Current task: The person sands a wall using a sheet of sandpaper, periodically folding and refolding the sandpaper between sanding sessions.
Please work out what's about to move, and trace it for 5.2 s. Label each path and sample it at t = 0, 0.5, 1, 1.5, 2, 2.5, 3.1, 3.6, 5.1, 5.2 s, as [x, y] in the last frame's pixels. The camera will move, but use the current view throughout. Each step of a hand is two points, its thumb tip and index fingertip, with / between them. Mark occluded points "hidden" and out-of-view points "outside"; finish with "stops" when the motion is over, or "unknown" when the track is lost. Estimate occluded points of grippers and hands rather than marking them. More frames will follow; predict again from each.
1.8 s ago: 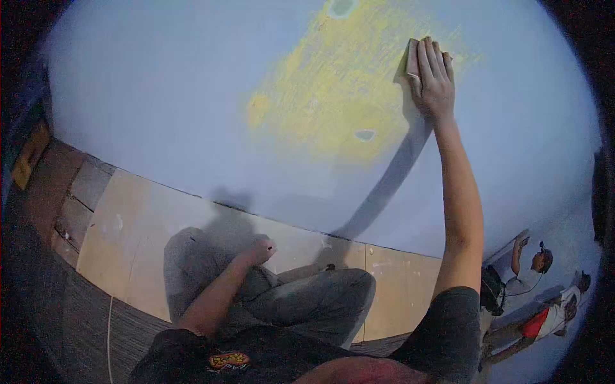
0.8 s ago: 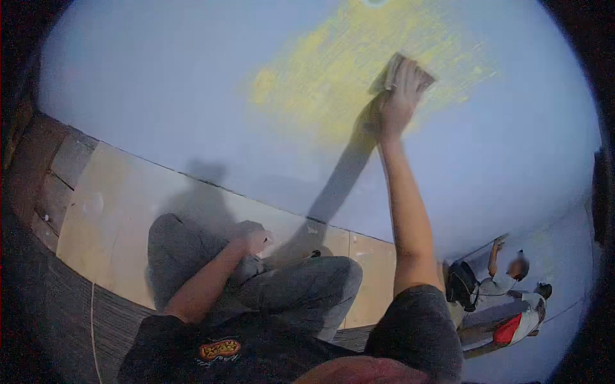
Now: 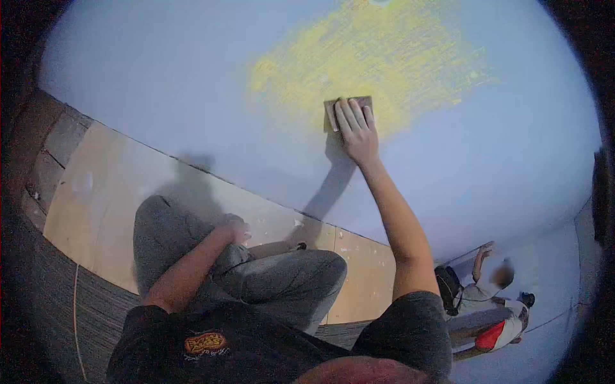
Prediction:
folded brown sandpaper sheet: [348, 113] [438, 63] [460, 62] [349, 113] [323, 122] [425, 85] [275, 207] [259, 217] [266, 235] [258, 222]
left hand: [248, 237]/[242, 232] [249, 240]/[239, 236] [249, 240]/[242, 236] [247, 241]/[237, 237] [246, 240]/[238, 235] [248, 238]/[239, 233] [247, 239]/[240, 232] [265, 226]/[266, 217] [258, 237]/[258, 236] [256, 226]/[257, 224]
right hand: [350, 119]/[348, 98] [422, 73]/[432, 50] [440, 74]/[439, 52] [357, 126]/[343, 109] [327, 132]/[320, 112] [410, 93]/[420, 71] [274, 213]/[270, 203] [264, 209]/[258, 209] [262, 229]/[262, 222] [265, 221]/[266, 215]

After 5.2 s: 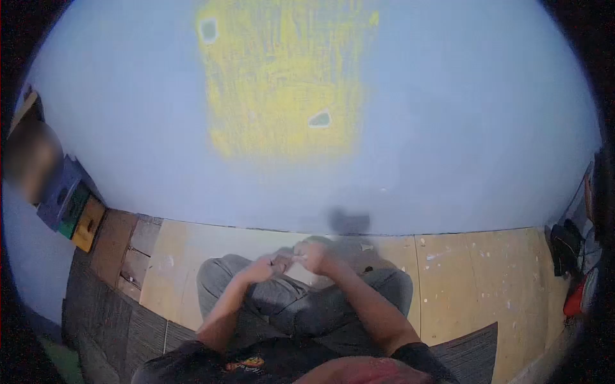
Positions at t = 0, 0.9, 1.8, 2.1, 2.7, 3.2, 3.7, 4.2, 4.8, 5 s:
folded brown sandpaper sheet: [288, 261] [269, 74] [230, 27] [274, 107] [258, 102] [288, 232] [286, 247] stops
left hand: [284, 265]/[289, 263] [278, 88]/[273, 58] [234, 49]/[237, 20] [276, 118]/[284, 95] [259, 114]/[266, 91] [281, 229]/[280, 228] [274, 234]/[289, 239] [276, 235]/[290, 235] stops
right hand: [295, 259]/[298, 253] [304, 264]/[309, 254] [298, 271]/[305, 262] [303, 269]/[310, 259] [303, 271]/[309, 260] [307, 268]/[310, 256] [293, 258]/[297, 240] [290, 255]/[293, 235] [294, 247]/[299, 227] [292, 246]/[295, 228]

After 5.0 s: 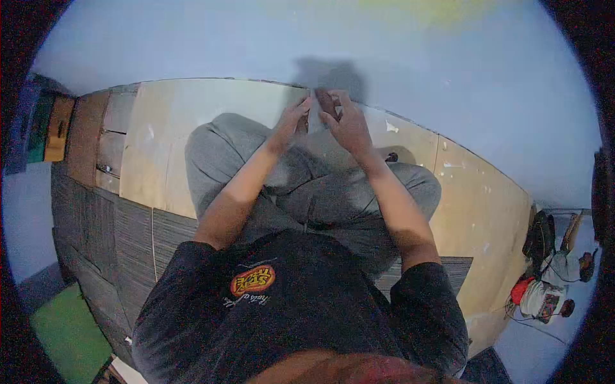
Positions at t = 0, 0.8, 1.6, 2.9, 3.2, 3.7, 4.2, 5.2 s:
folded brown sandpaper sheet: [317, 108] [320, 113] [318, 113] [301, 132] [294, 135] [297, 146] [294, 148] [317, 125]
left hand: [309, 100]/[318, 95] [312, 103]/[315, 98] [313, 103]/[321, 99] [294, 115]/[301, 114] [290, 115]/[298, 116] [288, 119]/[301, 121] [289, 125]/[297, 127] [308, 114]/[311, 119]
right hand: [323, 113]/[331, 91] [328, 108]/[332, 96] [320, 115]/[325, 98] [308, 141]/[318, 129] [309, 149]/[299, 138] [312, 164]/[308, 156] [300, 164]/[305, 155] [320, 130]/[325, 121]

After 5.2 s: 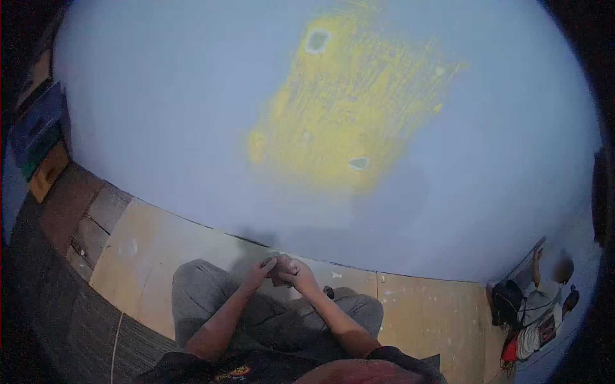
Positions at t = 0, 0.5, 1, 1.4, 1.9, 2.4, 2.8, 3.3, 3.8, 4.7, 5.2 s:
folded brown sandpaper sheet: [281, 270] [282, 265] [283, 266] [283, 270] [283, 262] [323, 35] [264, 185] [263, 109] [341, 29] [266, 113] [291, 271]
left hand: [276, 261]/[276, 266] [276, 261]/[275, 259] [278, 262]/[275, 262] [276, 264]/[277, 267] [270, 261]/[268, 262] [280, 272]/[278, 271] [282, 276]/[277, 275] [279, 283]/[277, 280] [284, 288]/[280, 283] [281, 288]/[276, 283] [280, 280]/[273, 270]
right hand: [283, 274]/[287, 267] [285, 272]/[290, 267] [286, 268]/[292, 261] [283, 268]/[282, 264] [287, 262]/[288, 261] [320, 50]/[307, 26] [269, 192]/[252, 182] [267, 123]/[258, 102] [324, 30]/[326, 9] [270, 131]/[259, 114] [294, 269]/[291, 268]

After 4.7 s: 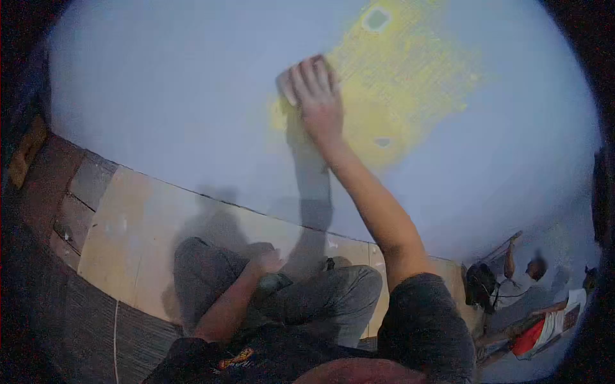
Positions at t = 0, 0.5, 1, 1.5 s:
folded brown sandpaper sheet: [306, 79] [302, 245] [286, 235] [453, 19]
left hand: [284, 261]/[277, 255] [283, 253]/[274, 241] [287, 230]/[284, 225] [442, 24]/[466, 21]
right hand: [307, 99]/[297, 79] [306, 243]/[300, 241] [284, 252]/[285, 243] [287, 266]/[290, 248]

